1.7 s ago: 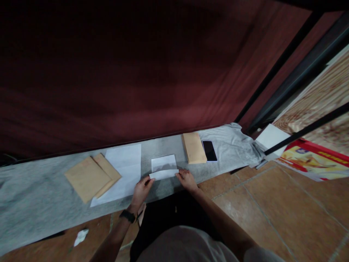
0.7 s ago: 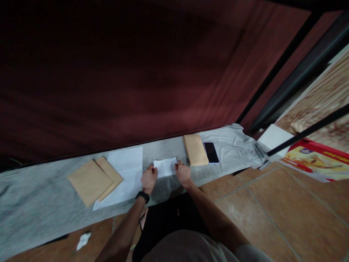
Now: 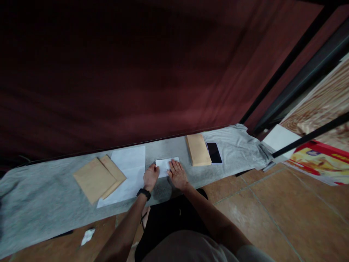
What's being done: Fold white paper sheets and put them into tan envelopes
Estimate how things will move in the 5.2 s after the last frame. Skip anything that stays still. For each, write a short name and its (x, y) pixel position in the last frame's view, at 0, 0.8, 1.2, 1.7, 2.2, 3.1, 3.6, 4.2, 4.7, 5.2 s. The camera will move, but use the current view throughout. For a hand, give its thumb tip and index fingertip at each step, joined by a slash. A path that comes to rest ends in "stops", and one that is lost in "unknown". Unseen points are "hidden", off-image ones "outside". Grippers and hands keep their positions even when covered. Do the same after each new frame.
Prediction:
small folded white paper: (166, 167) (167, 167) (167, 165) (169, 165) (169, 166) (166, 166) (168, 166) (167, 168) (169, 167) (170, 175)
left hand: (157, 168)/(157, 169) (171, 169)/(170, 161) (167, 171)/(165, 162) (170, 170)/(163, 162) (169, 170)/(163, 162) (177, 165)/(178, 157) (161, 174)/(157, 165) (158, 171)/(158, 167) (159, 174)/(159, 173) (156, 177)/(157, 175)
right hand: (168, 172)/(169, 163) (170, 173)/(169, 162) (170, 170)/(171, 162) (177, 168)/(178, 160) (176, 179)/(177, 169) (175, 179)/(176, 170) (176, 179)/(176, 169) (176, 180)/(176, 170) (180, 177)/(182, 165) (179, 180)/(178, 170)

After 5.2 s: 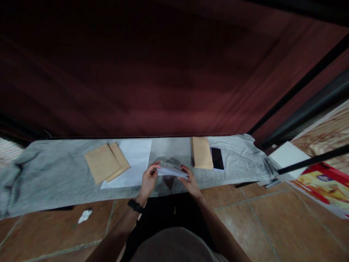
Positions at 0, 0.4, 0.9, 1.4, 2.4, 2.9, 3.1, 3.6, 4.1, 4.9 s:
small folded white paper: (172, 171) (168, 169) (172, 167) (175, 165) (174, 169) (169, 166) stops
left hand: (159, 170)/(160, 169) (158, 170)/(157, 168) (155, 167)/(157, 162) (151, 166)/(158, 166) (159, 162)/(158, 158) (164, 170)/(163, 164) (163, 166)/(163, 161) (162, 167)/(160, 159) (172, 165)/(172, 157) (165, 181)/(165, 172)
right hand: (180, 177)/(181, 167) (185, 172)/(180, 168) (183, 171)/(181, 172) (188, 168)/(187, 165) (186, 172)/(187, 172) (186, 175)/(186, 174) (185, 175)/(185, 169) (174, 177)/(172, 168) (173, 178)/(172, 168) (170, 186)/(168, 176)

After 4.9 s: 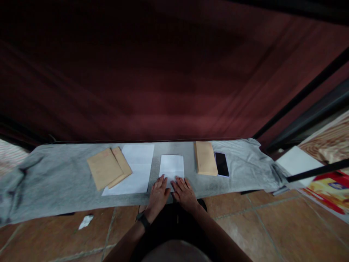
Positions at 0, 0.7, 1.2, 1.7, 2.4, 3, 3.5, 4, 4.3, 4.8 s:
left hand: (168, 188)/(168, 178) (171, 197)/(172, 182) (172, 199)/(172, 185) (171, 199)/(173, 184) (173, 170)/(174, 162) (178, 167)/(181, 160) (162, 185)/(162, 175) (159, 188)/(162, 181) (157, 189)/(162, 181) (164, 175)/(165, 173)
right hand: (174, 193)/(171, 183) (180, 196)/(177, 184) (168, 178)/(166, 170) (167, 175)/(165, 169) (173, 188)/(173, 178) (173, 188)/(173, 178) (173, 188)/(173, 178) (183, 191)/(177, 185) (183, 187)/(178, 184) (187, 160)/(187, 153)

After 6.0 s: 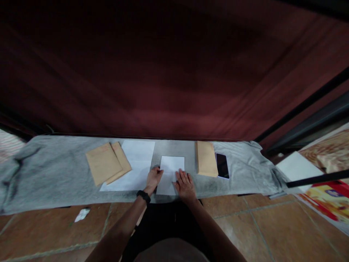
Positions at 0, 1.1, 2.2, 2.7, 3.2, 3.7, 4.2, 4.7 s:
left hand: (162, 171)/(162, 174) (173, 181)/(172, 170) (170, 167)/(171, 159) (173, 190)/(175, 178) (172, 197)/(173, 183) (162, 205)/(165, 188) (162, 177)/(161, 167) (167, 165)/(166, 167)
right hand: (175, 184)/(176, 173) (179, 178)/(179, 169) (175, 170)/(175, 162) (175, 171)/(175, 162) (175, 188)/(173, 178) (178, 188)/(178, 177) (177, 187)/(178, 176) (181, 182)/(183, 171)

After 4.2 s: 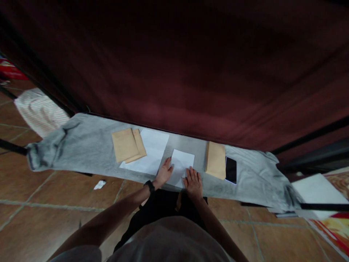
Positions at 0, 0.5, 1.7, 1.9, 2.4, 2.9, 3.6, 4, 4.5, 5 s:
small folded white paper: (181, 168) (180, 167) (185, 163) (185, 163) (184, 163) (183, 163) (187, 161) (185, 163) (181, 165) (181, 166)
left hand: (172, 167)/(173, 159) (179, 157)/(178, 159) (175, 168)/(175, 167) (175, 165)/(174, 167) (174, 164)/(174, 156) (175, 163)/(175, 158) (181, 166)/(178, 159) unknown
right hand: (185, 179)/(186, 170) (189, 176)/(192, 166) (194, 171)/(191, 169) (194, 169)/(192, 168) (193, 168)/(196, 160) (181, 174)/(184, 165) (191, 165)/(188, 166) unknown

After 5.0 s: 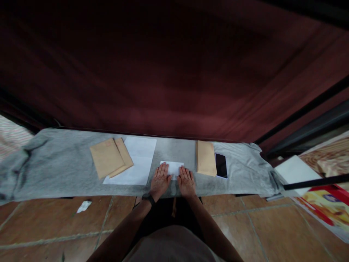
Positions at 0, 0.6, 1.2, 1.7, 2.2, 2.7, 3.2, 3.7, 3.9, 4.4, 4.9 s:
small folded white paper: (172, 170) (171, 169) (170, 168) (171, 170) (169, 169) (169, 169) (170, 169) (170, 166) (170, 156) (174, 169) (174, 170)
left hand: (171, 176)/(169, 166) (181, 178)/(184, 170) (184, 171)/(186, 163) (170, 176)/(170, 166) (168, 177)/(167, 166) (168, 177)/(167, 166) (168, 177)/(167, 165) (166, 176)/(161, 163) (160, 176)/(155, 165) (174, 178)/(176, 167) (173, 174)/(174, 164)
right hand: (179, 177)/(180, 168) (178, 188)/(176, 179) (178, 187)/(176, 178) (179, 186)/(177, 177) (179, 174)/(178, 167) (175, 172)/(175, 163) (177, 169)/(178, 161) (179, 160)/(176, 160) (182, 163)/(178, 161) (183, 179)/(179, 173) (178, 172)/(181, 164)

